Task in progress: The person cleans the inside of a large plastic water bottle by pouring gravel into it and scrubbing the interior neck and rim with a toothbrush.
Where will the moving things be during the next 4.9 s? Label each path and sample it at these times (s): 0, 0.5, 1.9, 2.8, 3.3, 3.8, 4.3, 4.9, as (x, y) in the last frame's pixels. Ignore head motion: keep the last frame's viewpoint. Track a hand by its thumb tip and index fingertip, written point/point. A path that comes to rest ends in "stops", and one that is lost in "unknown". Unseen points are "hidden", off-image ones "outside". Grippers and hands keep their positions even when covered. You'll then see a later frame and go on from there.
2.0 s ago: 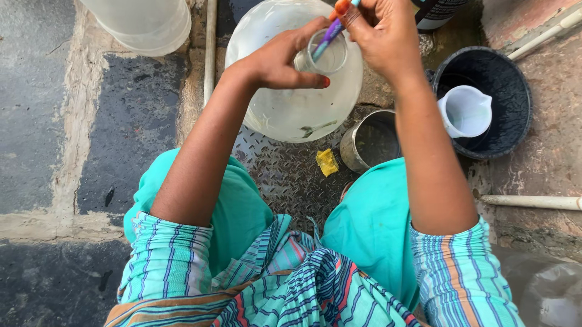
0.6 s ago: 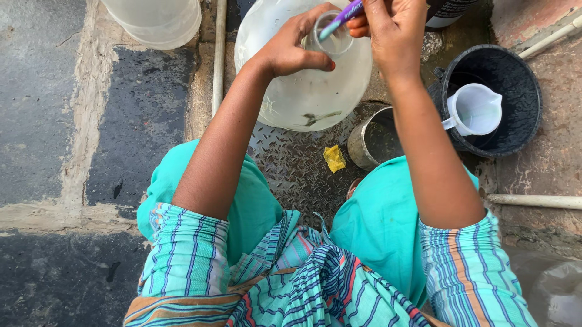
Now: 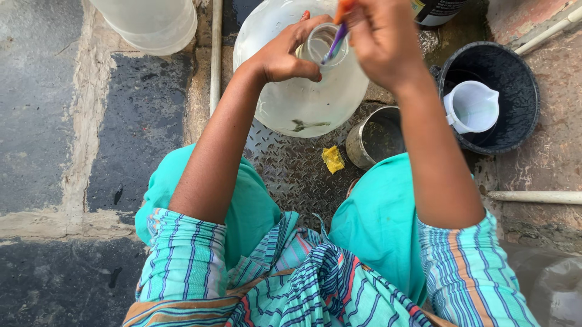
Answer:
purple and teal toothbrush: (340, 35) (324, 51) (365, 26) (329, 34) (326, 39) (332, 38) (347, 33) (334, 43)
left hand: (315, 79)/(338, 28) (312, 74)/(336, 28) (320, 78)/(331, 20) (297, 67)/(320, 13) (307, 76)/(318, 17) (309, 80)/(320, 25) (308, 79)/(323, 32) (308, 80)/(323, 26)
right hand: (348, 3)/(343, 20) (327, 19)/(324, 27) outside/(374, 10) outside/(327, 8) outside/(331, 9) (344, 1)/(340, 11) (371, 8)/(359, 12) (348, 19)/(342, 27)

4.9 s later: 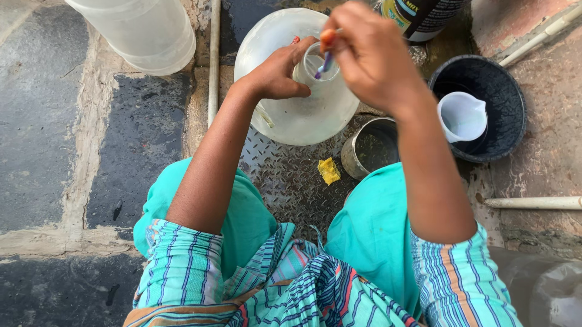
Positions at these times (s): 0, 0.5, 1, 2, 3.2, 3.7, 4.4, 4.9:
large translucent plastic water bottle: (298, 76) (300, 76) (302, 79) (310, 74) (299, 74) (300, 71) (297, 71) (296, 75)
purple and teal toothbrush: (328, 59) (341, 61) (346, 66) (342, 38) (359, 46) (369, 59) (323, 62) (321, 66)
left hand: (305, 93)/(319, 43) (303, 92)/(321, 50) (306, 91)/(326, 45) (339, 84)/(331, 33) (311, 90)/(318, 31) (309, 91)/(317, 34) (307, 94)/(320, 31) (306, 96)/(319, 40)
right hand: (341, 37)/(335, 44) (362, 41)/(361, 49) (360, 52)/(364, 58) (360, 8)/(349, 23) (400, 30)/(379, 41) (384, 32)/(375, 41) (329, 32)/(325, 34) (323, 34)/(320, 39)

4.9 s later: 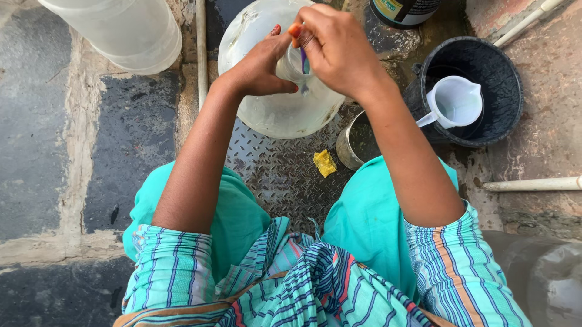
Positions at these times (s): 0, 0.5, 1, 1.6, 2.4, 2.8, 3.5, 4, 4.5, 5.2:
purple and teal toothbrush: (305, 58) (306, 62) (312, 57) (312, 63) (316, 54) (321, 54) (319, 48) (317, 44) (301, 53) (319, 41)
left hand: (295, 90)/(305, 31) (290, 92)/(307, 31) (291, 90)/(305, 30) (287, 92)/(311, 41) (295, 95)/(312, 41) (309, 99)/(310, 40) (292, 105)/(300, 76) (304, 87)/(312, 33) (306, 86)/(304, 34) (304, 86)/(304, 33)
right hand: (305, 24)/(302, 30) (310, 37)/(303, 32) (321, 34)/(321, 38) (306, 38)/(313, 41) (323, 13)/(317, 37) (335, 17)/(323, 40) (299, 65)/(306, 61) (329, 6)/(321, 27) (306, 12)/(302, 25) (334, 25)/(330, 29)

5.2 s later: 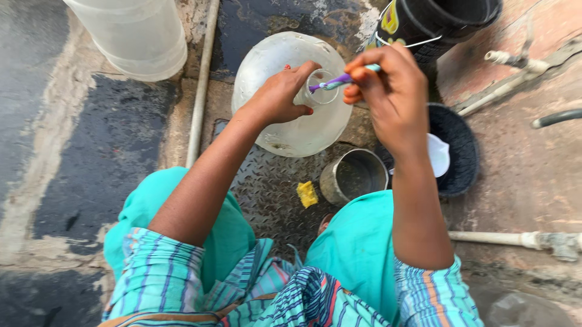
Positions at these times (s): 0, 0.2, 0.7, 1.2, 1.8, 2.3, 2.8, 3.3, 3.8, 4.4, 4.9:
purple and teal toothbrush: (342, 80) (332, 84) (344, 81) (349, 88) (338, 92) (351, 99) (328, 84) (312, 96) (314, 95) (318, 90) (320, 100)
left hand: (310, 115)/(318, 71) (310, 114)/(316, 70) (310, 115)/(317, 71) (309, 115)/(316, 71) (312, 118)/(319, 76) (310, 119)/(318, 78) (326, 115)/(319, 66) (303, 120)/(315, 71) (304, 119)/(314, 74) (319, 111)/(315, 65) (308, 125)/(324, 80)
right hand: (358, 70)/(351, 72) (339, 81)/(337, 77) (362, 64)/(354, 73) (370, 71)/(360, 80) (350, 75)/(346, 80) (365, 85)/(363, 92) (335, 62)/(332, 67) (317, 80)/(313, 79) (319, 80)/(318, 81) (328, 72)/(323, 73) (335, 83)/(330, 84)

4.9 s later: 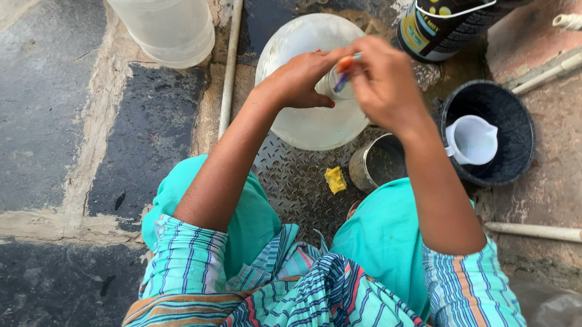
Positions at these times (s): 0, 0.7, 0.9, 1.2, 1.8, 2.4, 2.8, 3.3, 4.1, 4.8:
large translucent plastic water bottle: (316, 82) (318, 77) (318, 77) (311, 71) (302, 79) (304, 78) (305, 76) (303, 87) (305, 89) (299, 95)
purple and teal toothbrush: (343, 80) (351, 73) (377, 77) (341, 67) (344, 71) (352, 66) (367, 74) (341, 71) (392, 62) (382, 73)
left hand: (330, 107)/(348, 57) (329, 99)/(342, 54) (335, 102)/(343, 52) (343, 82)/(335, 34) (327, 97)/(338, 48) (338, 100)/(342, 47) (336, 86)/(329, 39) (334, 103)/(346, 48) (333, 105)/(347, 61) (328, 110)/(349, 61)
right hand: (360, 60)/(355, 61) (358, 50)/(358, 60) (401, 54)/(392, 68) (346, 44)/(347, 49) (356, 44)/(350, 54) (364, 37)/(358, 47) (410, 37)/(392, 52) (349, 45)/(344, 51) (422, 22)/(407, 39) (413, 42)/(399, 55)

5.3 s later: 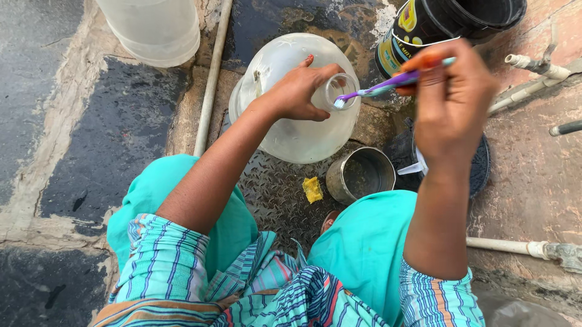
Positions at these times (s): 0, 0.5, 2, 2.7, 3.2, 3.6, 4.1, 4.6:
large translucent plastic water bottle: (296, 98) (297, 99) (304, 98) (306, 97) (311, 100) (310, 101) (317, 101) (316, 92)
purple and teal toothbrush: (388, 85) (375, 88) (340, 88) (367, 84) (353, 91) (342, 98) (349, 108) (358, 69)
left hand: (324, 117)/(341, 78) (322, 119)/(340, 78) (324, 118)/(341, 68) (329, 113)/(337, 65) (323, 120)/(342, 75) (323, 124)/(345, 68) (319, 128)/(339, 91) (345, 106)/(341, 61)
right hand: (419, 54)/(404, 69) (396, 61)/(385, 74) (349, 65)/(344, 66) (387, 65)/(378, 67) (367, 74)/(359, 74) (350, 78)/(347, 79) (349, 76)/(349, 79) (378, 52)/(361, 61)

